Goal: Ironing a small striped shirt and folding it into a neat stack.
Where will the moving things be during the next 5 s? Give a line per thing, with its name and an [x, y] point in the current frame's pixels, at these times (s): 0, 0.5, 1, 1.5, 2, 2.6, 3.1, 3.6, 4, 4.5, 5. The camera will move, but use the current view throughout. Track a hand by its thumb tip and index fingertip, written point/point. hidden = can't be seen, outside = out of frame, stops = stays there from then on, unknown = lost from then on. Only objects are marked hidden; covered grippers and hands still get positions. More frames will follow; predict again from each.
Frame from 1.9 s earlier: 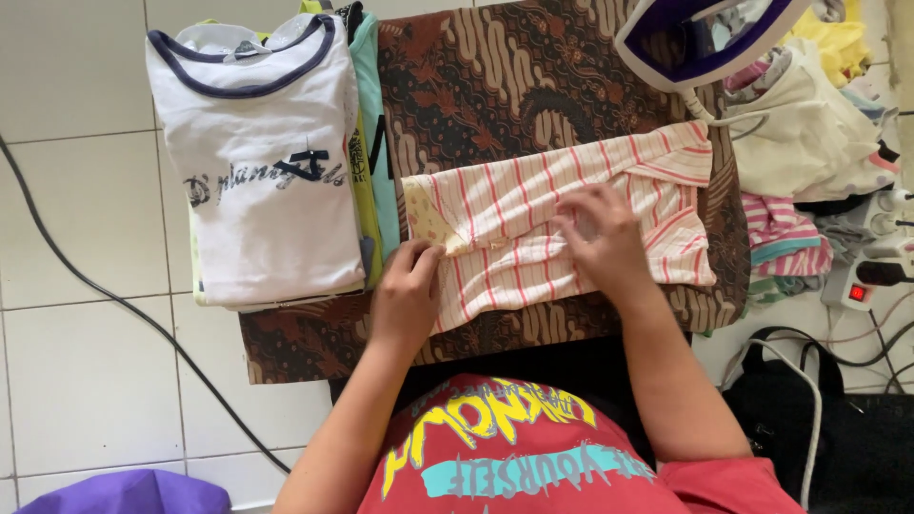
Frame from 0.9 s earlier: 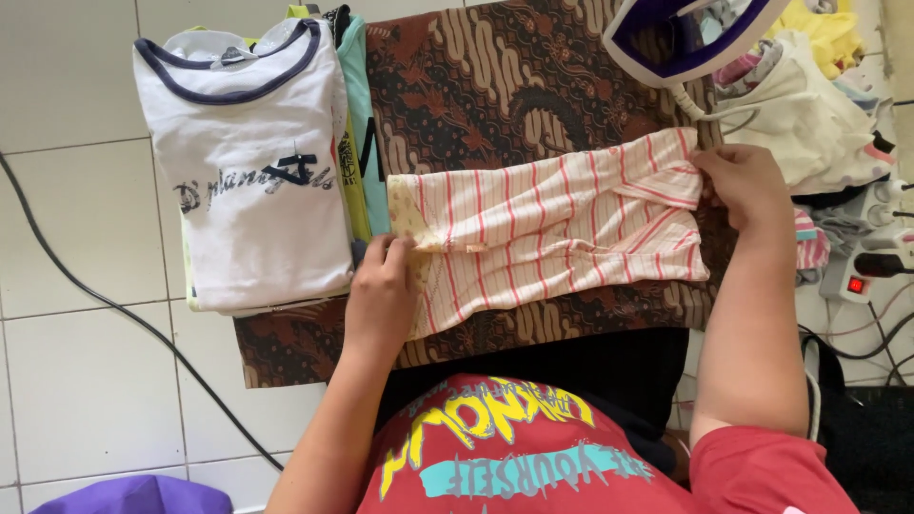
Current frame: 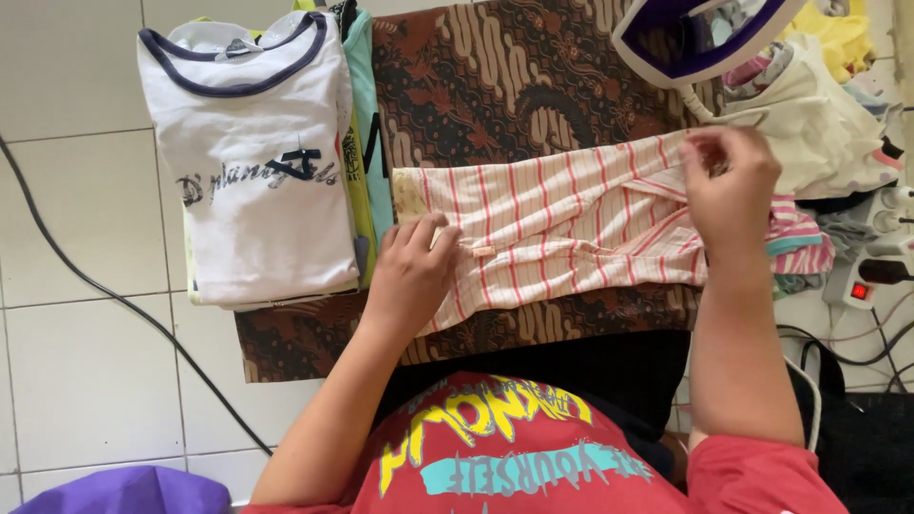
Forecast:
small pink-and-white striped shirt: [553, 230] [546, 222] [550, 224] [549, 224] [556, 218] [549, 214] stops
left hand: [457, 249]/[453, 231] [451, 253]/[453, 235] [448, 280]/[447, 273] [439, 266]/[444, 249] [434, 226]/[432, 215] [441, 196]/[440, 183] [413, 217]/[409, 183] [417, 174]/[419, 174] [419, 202]/[391, 158] [421, 219]/[423, 167] [419, 203]/[407, 195]
right hand: [685, 151]/[691, 141] [546, 255]/[548, 244] [670, 246]/[669, 227] [696, 231]/[701, 218] [723, 215]/[726, 208] [664, 248]/[674, 240] stops

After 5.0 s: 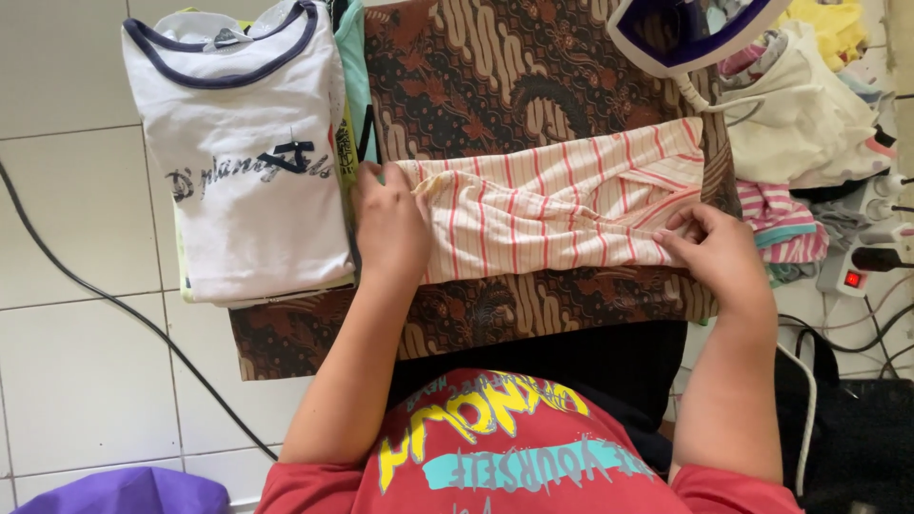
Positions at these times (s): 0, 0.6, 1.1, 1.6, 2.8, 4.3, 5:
small pink-and-white striped shirt: [548, 204] [561, 204] [497, 215] [518, 209] [524, 213] [547, 202] [479, 203]
left hand: [417, 197]/[404, 188] [432, 218]/[421, 193] [358, 219]/[346, 178] [535, 221]/[521, 175] [522, 226]/[502, 173] [517, 187]/[524, 162] [515, 269]/[542, 236]
right hand: [662, 240]/[673, 236] [663, 239]/[673, 235] [613, 255]/[615, 242] [560, 179]/[534, 178] [527, 215]/[547, 164] [586, 190]/[547, 219] [534, 143]/[500, 182]

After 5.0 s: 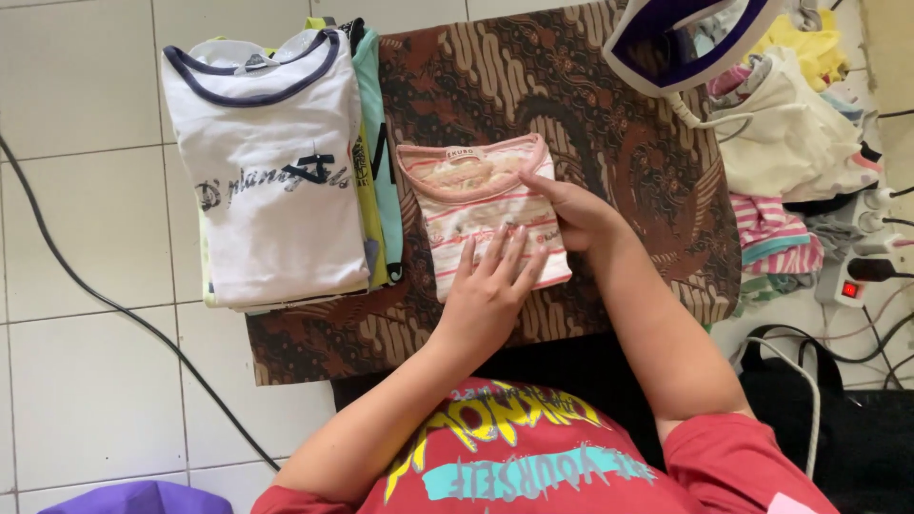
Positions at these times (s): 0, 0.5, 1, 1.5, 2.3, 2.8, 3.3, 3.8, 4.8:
small pink-and-white striped shirt: [486, 216] [495, 221] [499, 228] stops
purple-and-white iron: [688, 39] [688, 39] [688, 39] [688, 39] [688, 39] [688, 39] [703, 74] [559, 265] [563, 264]
left hand: [520, 279]/[546, 246] [539, 309]/[548, 278] [456, 295]/[447, 292] [455, 295]/[450, 298] [515, 259]/[496, 204] [551, 310]/[557, 258] [467, 314]/[458, 278] [458, 305]/[439, 263] [446, 309]/[432, 267]
right hand: [536, 161]/[504, 198] [562, 143]/[565, 124] [585, 274]/[585, 271] [586, 282]/[584, 280] [528, 230]/[537, 176] [726, 71]/[790, 37] [745, 44]/[756, 30] [535, 280]/[533, 256] [532, 298]/[533, 281]

